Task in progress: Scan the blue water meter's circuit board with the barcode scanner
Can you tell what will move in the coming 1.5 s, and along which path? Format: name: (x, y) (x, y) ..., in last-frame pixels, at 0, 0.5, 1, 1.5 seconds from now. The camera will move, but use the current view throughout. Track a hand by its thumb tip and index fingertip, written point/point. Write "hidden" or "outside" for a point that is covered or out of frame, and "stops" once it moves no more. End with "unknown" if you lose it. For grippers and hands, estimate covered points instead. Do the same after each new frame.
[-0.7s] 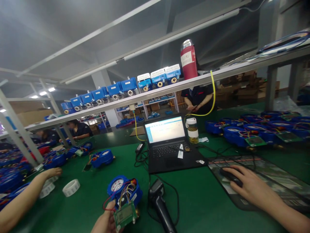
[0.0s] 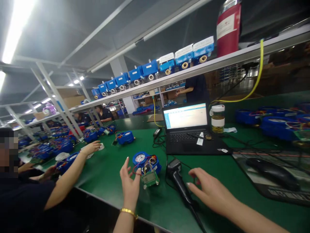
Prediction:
black barcode scanner: (178, 178) (183, 173) (185, 180) (176, 180)
left hand: (137, 168)/(128, 159) (148, 189)/(139, 170) (141, 171)/(143, 172) (136, 162)/(136, 166)
right hand: (190, 182)/(189, 177) (182, 177)/(181, 177) (184, 192)/(184, 186) (178, 197)/(176, 192)

